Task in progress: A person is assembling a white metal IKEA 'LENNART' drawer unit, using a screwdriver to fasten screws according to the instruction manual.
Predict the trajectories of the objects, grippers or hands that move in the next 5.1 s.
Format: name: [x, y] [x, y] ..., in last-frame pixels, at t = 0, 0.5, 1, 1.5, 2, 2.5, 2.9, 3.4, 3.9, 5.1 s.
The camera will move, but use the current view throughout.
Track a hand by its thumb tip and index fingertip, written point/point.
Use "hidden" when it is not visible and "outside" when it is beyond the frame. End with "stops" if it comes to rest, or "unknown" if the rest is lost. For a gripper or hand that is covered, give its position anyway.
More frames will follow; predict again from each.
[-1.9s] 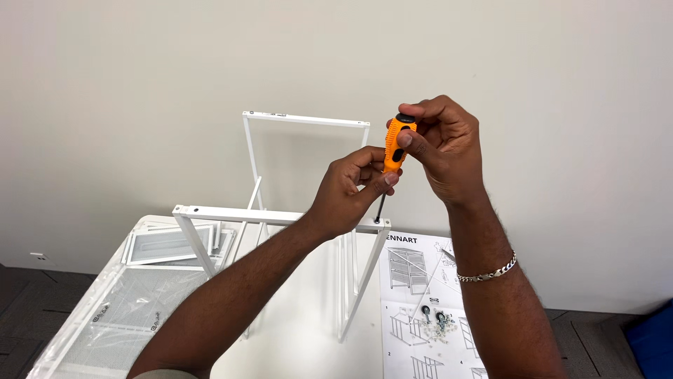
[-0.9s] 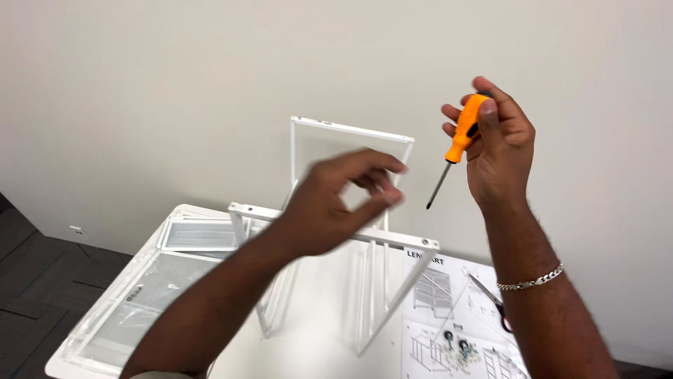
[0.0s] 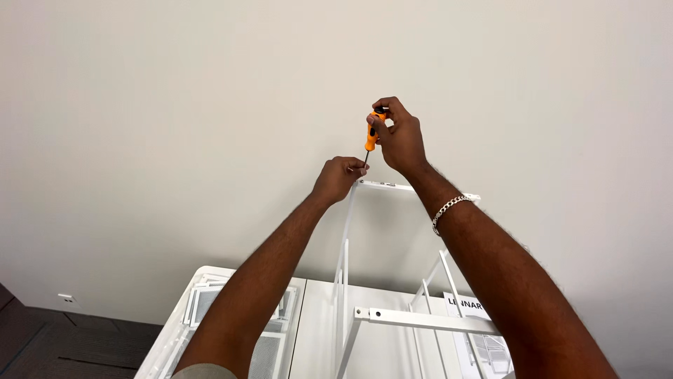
left hand: [364, 170]/[367, 168] [360, 175]/[364, 171] [363, 177]/[365, 173] [361, 178]/[367, 174] [362, 176]/[367, 173] [359, 175]/[367, 179] [380, 154]/[367, 134] [372, 139]/[367, 142] [383, 141]/[380, 137] [363, 160]/[374, 164]
right hand: [370, 117]/[373, 107] [367, 123]/[369, 110] [371, 115]/[365, 105] [370, 119]/[370, 107] [365, 118]/[361, 108] [354, 121]/[369, 118] [368, 117]/[381, 111] [367, 117]/[367, 111] [373, 118]/[389, 119] [381, 130]/[369, 129]

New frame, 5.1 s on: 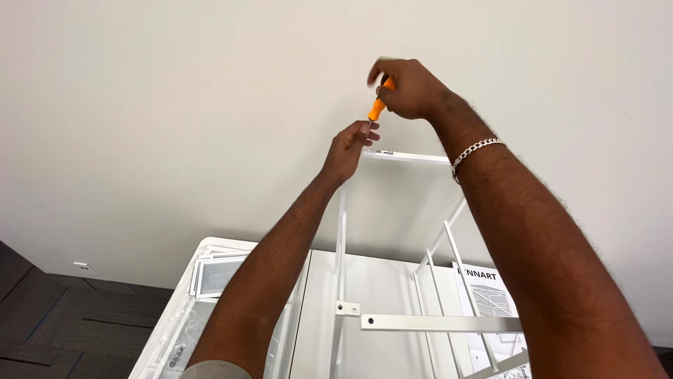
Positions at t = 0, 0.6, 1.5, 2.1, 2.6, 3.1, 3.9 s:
orange and black screwdriver: [376, 111] [372, 109] [370, 109] [369, 110] [368, 110] [404, 75] [439, 311]
white metal drawer unit frame: [400, 295] [402, 291] [402, 291] [403, 291] [403, 291] [403, 291] [424, 280]
left hand: [366, 125]/[378, 128] [379, 153]/[362, 159] [380, 154]/[364, 159] [380, 153]/[363, 158] [379, 151]/[363, 156] [377, 153]/[365, 154] [330, 285]/[353, 271]
right hand: [386, 88]/[372, 88] [378, 109]/[373, 104] [373, 106]/[376, 103] [347, 99]/[376, 105] [361, 101]/[377, 102] [388, 66]/[417, 61] [404, 329]/[398, 305]

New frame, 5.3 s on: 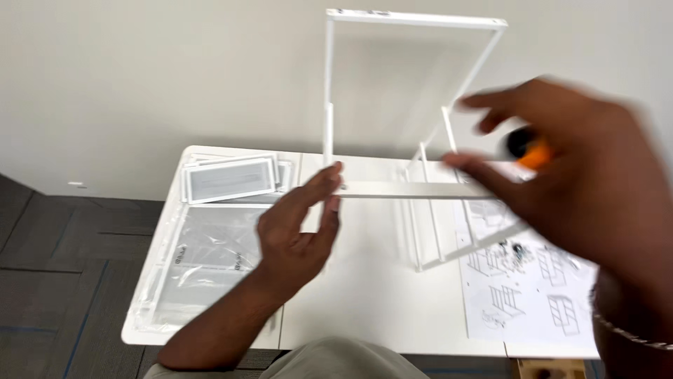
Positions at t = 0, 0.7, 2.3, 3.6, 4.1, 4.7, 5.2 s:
orange and black screwdriver: [534, 154] [586, 241] [548, 247] [667, 153] [406, 174] [401, 171] [399, 168]
small silver screw: hidden hidden [498, 249] hidden [308, 164] hidden hidden
left hand: [333, 199]/[336, 179] [439, 317]/[442, 304] [502, 251]/[502, 245] [307, 174]/[307, 164] [305, 166]/[312, 157] [331, 166]/[338, 163] [324, 169]/[338, 170]
right hand: [442, 171]/[459, 107] [569, 239]/[570, 238] [534, 245]/[530, 244] [665, 229]/[652, 90] [369, 184]/[391, 173] [379, 188]/[385, 162] [376, 185]/[383, 158]

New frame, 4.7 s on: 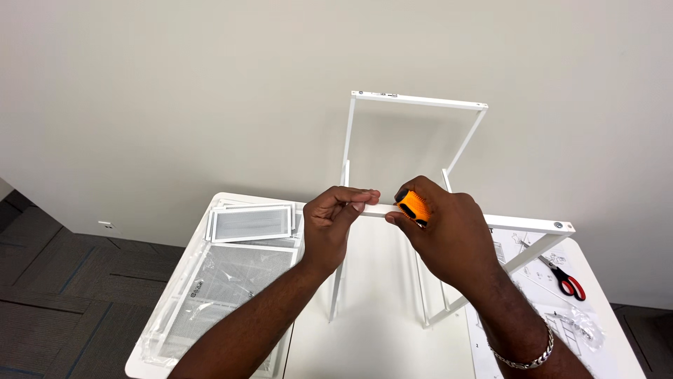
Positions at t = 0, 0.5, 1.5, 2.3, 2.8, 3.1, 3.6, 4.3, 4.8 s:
orange and black screwdriver: [415, 207] [414, 205] [401, 127] [382, 136] [369, 140] [366, 141] [373, 140] [370, 140] [366, 143]
left hand: [363, 201]/[368, 200] [357, 203]/[367, 205] [358, 202]/[347, 175] [369, 204]/[361, 194] [369, 201]/[363, 188] [364, 202]/[364, 189] [363, 204]/[367, 190] stops
right hand: [399, 220]/[403, 201] [396, 216]/[402, 198] [430, 87]/[419, 61] [369, 115]/[381, 69] [372, 85]/[366, 64] [357, 86]/[356, 77] [355, 95]/[371, 79] [351, 97]/[383, 87] [359, 104]/[357, 75]

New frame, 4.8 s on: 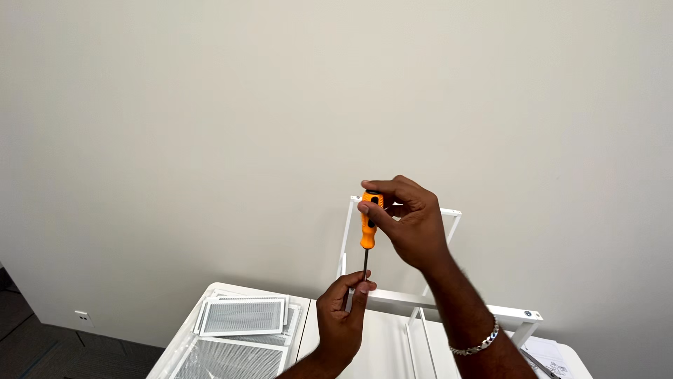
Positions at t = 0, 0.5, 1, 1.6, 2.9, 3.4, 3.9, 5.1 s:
left hand: [364, 285]/[370, 275] [367, 282]/[372, 281] [362, 282]/[372, 277] [360, 284]/[370, 275] [380, 238]/[382, 229] [361, 238]/[382, 241] [373, 242]/[377, 226] [371, 239]/[390, 234]
right hand: [363, 205]/[362, 186] [378, 209]/[369, 191] [373, 207]/[371, 194] [368, 207]/[378, 196] [377, 203]/[367, 191] [356, 206]/[373, 190] [381, 208]/[375, 192] [368, 217]/[376, 193]

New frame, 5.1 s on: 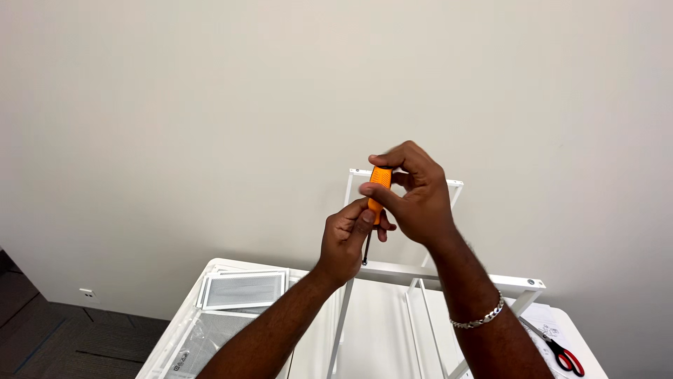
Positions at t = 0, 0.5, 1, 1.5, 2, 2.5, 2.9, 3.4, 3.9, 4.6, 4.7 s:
orange and black screwdriver: [374, 208] [371, 208] [373, 210] [377, 202] [373, 209] [372, 201] [370, 209] [440, 179] [575, 222] [472, 212] [473, 211]
white metal drawer unit frame: [403, 274] [403, 274] [403, 274] [403, 274] [403, 274] [403, 274] [403, 274] [403, 274] [426, 275] [413, 277] [416, 276]
left hand: [368, 211]/[388, 206] [374, 216]/[371, 219] [362, 209]/[385, 214] [378, 214]/[389, 218] [389, 229]/[375, 214] [368, 210]/[387, 217] [380, 220]/[379, 219] [367, 236]/[366, 215] [346, 266]/[350, 260] [547, 305]/[509, 277] [549, 299]/[512, 287]
right hand: [364, 188]/[373, 162] [363, 193]/[369, 166] [378, 186]/[368, 161] [367, 178]/[385, 162] [378, 185]/[379, 163] [358, 181]/[383, 161] [369, 183]/[381, 169] [468, 137]/[482, 129] [569, 178]/[561, 169] [454, 185]/[452, 188] [458, 185]/[457, 188]

